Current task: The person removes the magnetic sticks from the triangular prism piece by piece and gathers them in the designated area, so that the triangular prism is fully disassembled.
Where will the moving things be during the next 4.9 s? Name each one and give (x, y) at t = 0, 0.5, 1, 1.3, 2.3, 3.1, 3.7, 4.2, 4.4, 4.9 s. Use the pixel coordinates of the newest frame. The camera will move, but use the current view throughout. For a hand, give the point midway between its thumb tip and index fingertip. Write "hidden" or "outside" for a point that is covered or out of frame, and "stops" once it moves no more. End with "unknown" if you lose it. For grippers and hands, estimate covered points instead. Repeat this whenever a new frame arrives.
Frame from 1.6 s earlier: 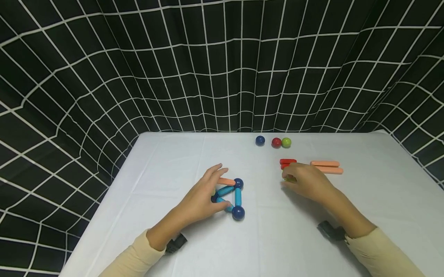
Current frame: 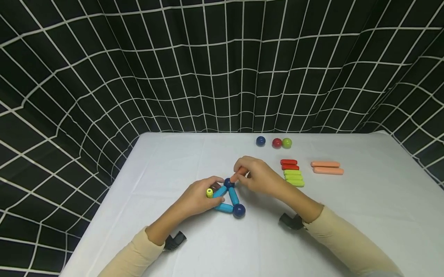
long peach magnetic stick: (239, 175) (243, 183) (242, 183) (242, 182) (274, 182) (323, 176) (330, 179) (330, 177) stops
left hand: (228, 190) (229, 192) (229, 194) (229, 194) (230, 195) (229, 195) (229, 196) (226, 199) (220, 204) (217, 208)
right hand: (240, 176) (240, 185) (239, 186) (239, 185) (269, 183) (317, 179) (327, 180) (333, 179) (333, 178) (310, 177)

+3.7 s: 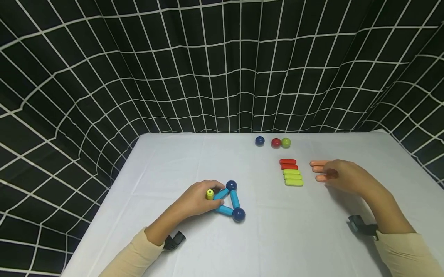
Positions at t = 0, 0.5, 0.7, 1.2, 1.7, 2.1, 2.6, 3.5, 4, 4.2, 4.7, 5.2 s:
short lime-green magnetic stick: (210, 195) (210, 195) (210, 197) (210, 197) (210, 197) hidden hidden (244, 188) (272, 196) (280, 200) (294, 193) (294, 190)
left hand: (229, 196) (225, 199) (220, 204) (216, 208) (217, 208) (215, 209) (217, 209) stops
right hand: (326, 179) (332, 178) (332, 177) (309, 176) (237, 188) (214, 206) (219, 204) (243, 192) (273, 201) (281, 204) (296, 196) (297, 192)

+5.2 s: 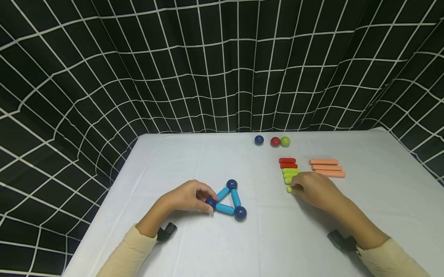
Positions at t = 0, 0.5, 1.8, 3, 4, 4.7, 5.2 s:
dark blue magnetic ball: (240, 213) (240, 213) (247, 207) (251, 201) (251, 147) (247, 141) (246, 142)
dark blue magnetic ball: (232, 185) (232, 185) (223, 187) stops
light blue magnetic stick: (225, 209) (225, 209) (235, 212) stops
left hand: (219, 207) (219, 207) (247, 208) (243, 212) (238, 214) stops
right hand: (297, 191) (296, 188) (247, 211) (251, 205) (254, 148) (251, 141) (249, 141)

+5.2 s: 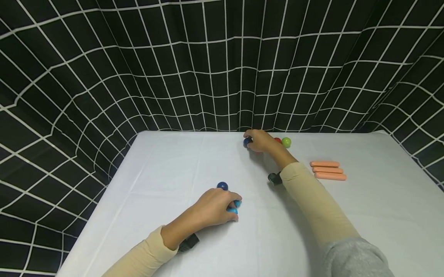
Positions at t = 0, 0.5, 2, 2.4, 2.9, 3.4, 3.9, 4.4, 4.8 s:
light blue magnetic stick: (237, 203) (236, 203) (229, 195) (230, 195) (233, 195) (239, 193) (253, 196) (276, 201) (291, 201)
left hand: (239, 215) (245, 210) (231, 187) stops
right hand: (250, 141) (250, 141) (235, 198) (235, 198) (237, 198) (240, 196) (257, 197) (279, 204) (293, 204)

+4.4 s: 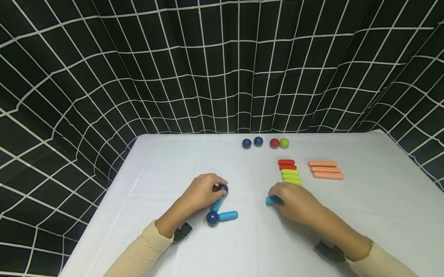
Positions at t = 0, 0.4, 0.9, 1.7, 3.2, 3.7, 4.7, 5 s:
dark blue magnetic ball: (223, 189) (223, 189) (223, 189) (224, 189) (234, 199) stops
light blue magnetic stick: (274, 201) (289, 200) (293, 199) stops
light blue magnetic stick: (228, 215) (228, 215) (228, 215) (228, 215) (214, 218) (215, 218) stops
left hand: (231, 189) (231, 189) (231, 189) (232, 188) (233, 202) stops
right hand: (277, 203) (291, 204) (297, 201) (295, 198) (238, 203) (235, 202) (235, 205) (237, 201)

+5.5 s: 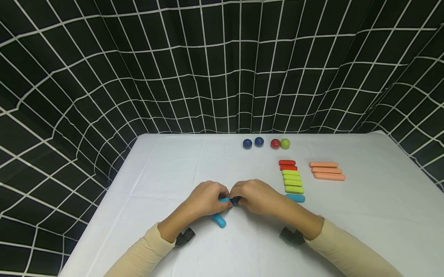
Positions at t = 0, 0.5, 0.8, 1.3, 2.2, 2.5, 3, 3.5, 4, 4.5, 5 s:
dark blue magnetic ball: (236, 201) (235, 201) (239, 187) (236, 152) (236, 145) stops
left hand: (235, 203) (232, 205) (233, 204) (233, 204) (234, 203) (234, 204) (234, 203) (228, 199) (210, 197) (210, 202) (211, 202)
right hand: (239, 201) (236, 203) (242, 191) (240, 155) (239, 145) (240, 147) (241, 146) (238, 148) (222, 191) (219, 206) (218, 205)

